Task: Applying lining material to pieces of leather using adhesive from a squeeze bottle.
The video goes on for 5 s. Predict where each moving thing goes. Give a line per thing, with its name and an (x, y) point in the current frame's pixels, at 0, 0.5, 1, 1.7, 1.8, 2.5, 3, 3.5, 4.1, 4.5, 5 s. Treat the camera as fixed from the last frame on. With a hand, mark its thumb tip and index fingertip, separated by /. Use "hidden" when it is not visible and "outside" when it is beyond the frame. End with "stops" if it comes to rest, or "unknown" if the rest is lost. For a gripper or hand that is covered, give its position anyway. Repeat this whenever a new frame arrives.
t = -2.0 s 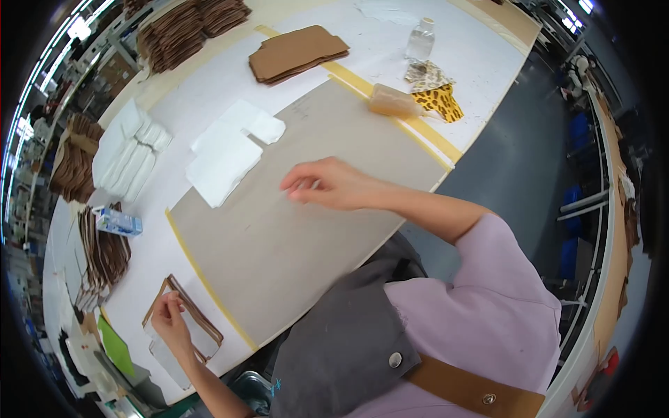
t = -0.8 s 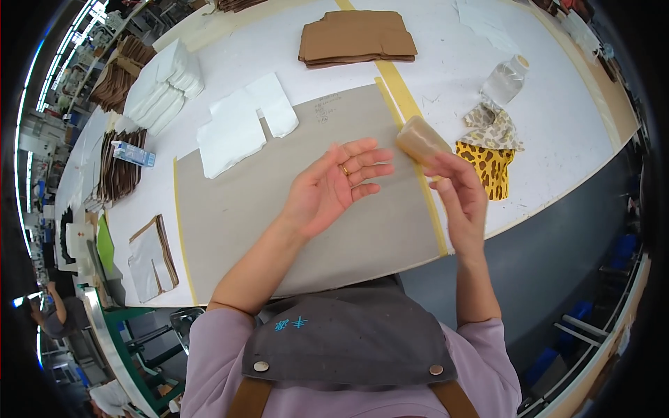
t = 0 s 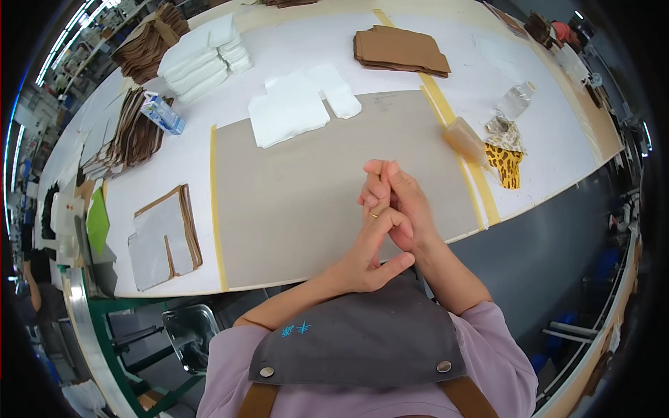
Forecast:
brown leather piece: (400, 48) (400, 48) (398, 46) (345, 200) (343, 199) (346, 198) (345, 197) (344, 189) (338, 180) (341, 202) (341, 202)
bunch of brown leather pieces: (400, 51) (400, 51) (398, 49) (345, 200) (343, 200) (346, 199) (345, 197) (344, 189) (338, 180) (341, 202) (341, 202)
left hand: (409, 260)/(404, 233) (353, 210)/(348, 178) (353, 212)/(347, 178) (300, 195)/(300, 192) (299, 191)/(299, 188) (306, 186)/(304, 175) (308, 187)/(305, 177) (295, 180)/(296, 173) (286, 174)/(286, 161) (301, 187)/(284, 148) (329, 183)/(305, 146)
right hand: (398, 149)/(382, 184) (377, 82)/(377, 70) (389, 62)/(392, 58) (408, 208)/(420, 172) (407, 210)/(417, 175) (369, 151)/(370, 144) (371, 145)/(375, 142) (391, 143)/(401, 118) (401, 163)/(398, 149) (396, 184)/(400, 140) (408, 151)/(422, 115)

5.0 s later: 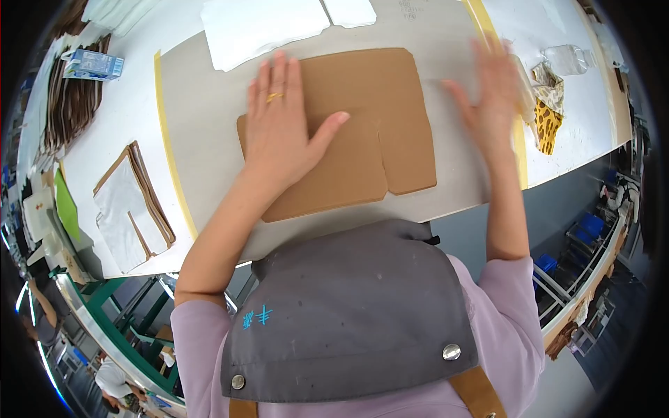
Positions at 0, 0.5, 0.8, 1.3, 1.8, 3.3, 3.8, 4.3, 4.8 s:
glue squeeze bottle: (520, 89) (543, 77) (525, 104) (507, 119) (502, 115) (353, 95) (354, 153) (506, 41) (492, 57)
left hand: (332, 112)/(295, 59) (287, 146)/(270, 112) (269, 129)/(259, 99) (246, 122)/(247, 103) (242, 118)/(243, 104) (218, 110)/(218, 92) (220, 100)/(221, 84) (208, 109)/(210, 96) (204, 104)/(209, 92)
right hand: (445, 77)/(476, 38) (534, 75)/(533, 67) (539, 129)/(530, 99) (512, 131)/(516, 117) (506, 122)/(509, 111) (368, 119)/(381, 76) (376, 177)/(377, 118) (523, 37)/(502, 29) (503, 46)/(493, 39)

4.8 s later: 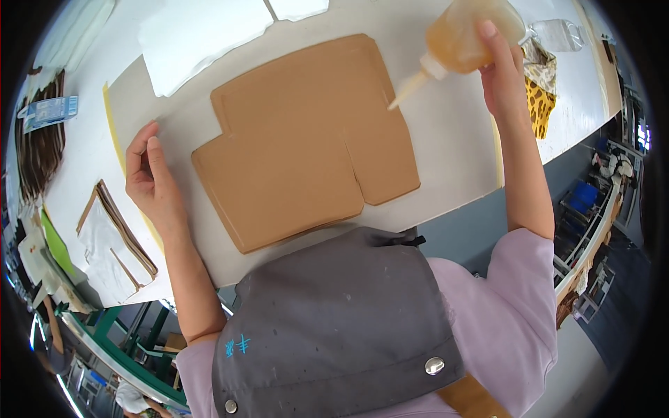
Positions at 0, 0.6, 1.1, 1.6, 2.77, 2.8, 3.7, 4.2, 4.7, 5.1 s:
glue squeeze bottle: (468, 36) (486, 158) (467, 85) (470, 109) (407, 115) (454, 84) (504, 71) stops
white lining sheet: (214, 34) (214, 34) (214, 34) (214, 34) (214, 34) (214, 34) (197, 9) outside (196, 4) (211, 3)
left hand: (152, 139)/(155, 123) (152, 136)/(157, 121) (158, 134)/(160, 122) (159, 134)/(160, 120) (154, 146)/(164, 135) (153, 150)/(163, 139) (179, 95)/(140, 66) (206, 33)/(147, 5) (181, 20)/(109, 0) (174, 72)/(180, 50)
right hand: (481, 21)/(468, 11) (502, 172)/(504, 128) (476, 91)/(465, 65) (486, 122)/(484, 86) (472, 141)/(422, 75) (505, 93)/(447, 45) (209, 42)/(210, 37) (208, 40)/(222, 31) outside (347, 14)/outside

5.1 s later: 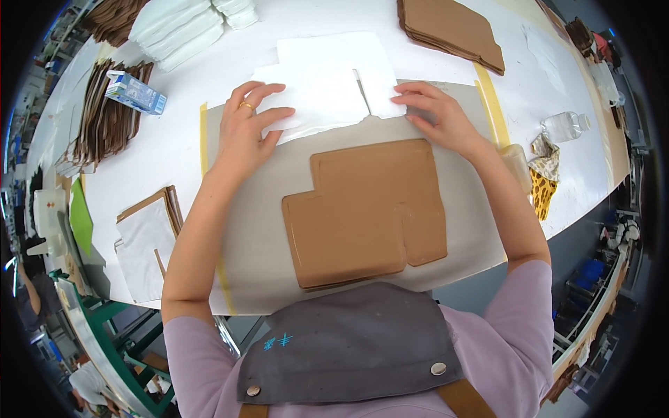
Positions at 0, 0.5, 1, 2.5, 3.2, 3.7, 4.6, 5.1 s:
white lining sheet: (326, 84) (317, 49) (329, 87) (323, 87) (359, 220) (359, 192) (359, 196) (367, 192)
left hand: (274, 125)/(288, 109) (243, 30)/(254, 39) (262, 117)/(279, 98) (271, 106)/(247, 105) (301, 252)/(310, 233) (303, 225)/(309, 205) (305, 227)/(308, 211) (302, 228)/(305, 209)
right hand: (411, 118)/(397, 101) (379, 34)/(378, 35) (411, 94)/(403, 86) (381, 75)/(397, 70) (441, 217)/(452, 174) (438, 190)/(429, 167) (433, 195)/(423, 169) (427, 193)/(421, 170)

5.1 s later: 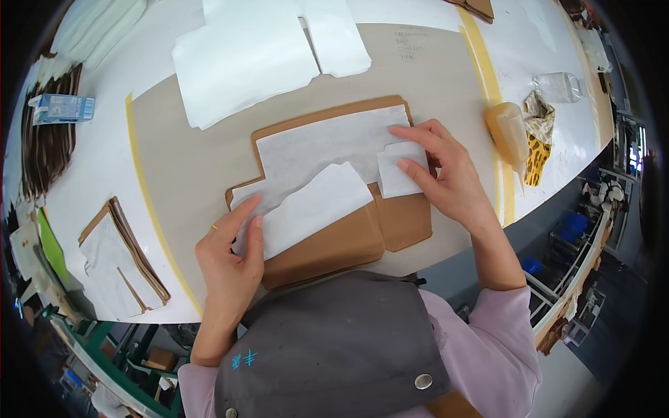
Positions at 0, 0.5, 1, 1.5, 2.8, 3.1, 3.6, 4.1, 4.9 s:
white lining sheet: (326, 176) (321, 179) (309, 178) (307, 177) (337, 162) (340, 164) (354, 173) (355, 180) (358, 180)
left hand: (256, 220)/(257, 198) (254, 218)/(253, 196) (255, 227)/(252, 205) (254, 224)/(250, 203) (338, 232)/(298, 154) (395, 212)/(393, 130) (385, 177)/(396, 125) (367, 167)/(400, 150) (366, 163)/(396, 133)
right hand: (406, 162)/(398, 134) (407, 160)/(399, 135) (416, 153)/(406, 128) (414, 155)/(405, 130) (410, 155)/(402, 133) (408, 156)/(402, 134) (425, 177)/(417, 152) (422, 235)/(413, 228) (417, 255)/(414, 240)

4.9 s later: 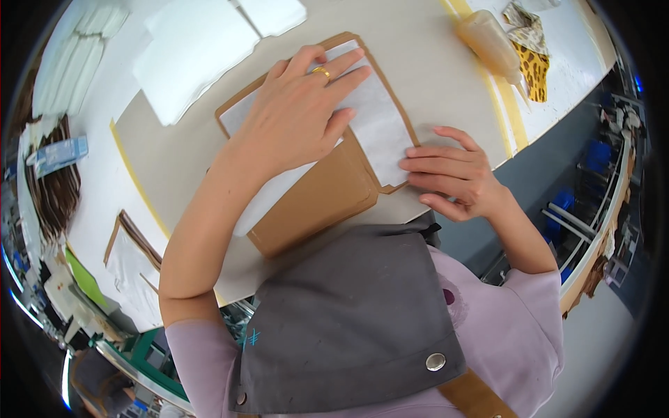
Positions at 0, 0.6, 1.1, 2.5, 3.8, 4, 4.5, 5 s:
brown leather piece: (318, 146) (318, 146) (318, 146) (315, 139) (147, 273) (142, 269) stops
white lining sheet: (322, 123) (296, 163) (296, 163) (312, 137) (149, 264) (141, 272) stops
left hand: (338, 109)/(360, 70) (289, 229)/(255, 159) (276, 234)/(302, 213) (347, 230)/(345, 165) (127, 278)/(115, 277) (123, 281)/(104, 282) (137, 287)/(125, 277) (160, 228)/(167, 226)
right hand: (422, 196)/(413, 179) (344, 167)/(328, 149) (370, 196)/(353, 194) (364, 37)/(369, 36) (167, 249)/(155, 226) (168, 290)/(139, 284) (196, 197)/(140, 175) (494, 38)/(493, 30)

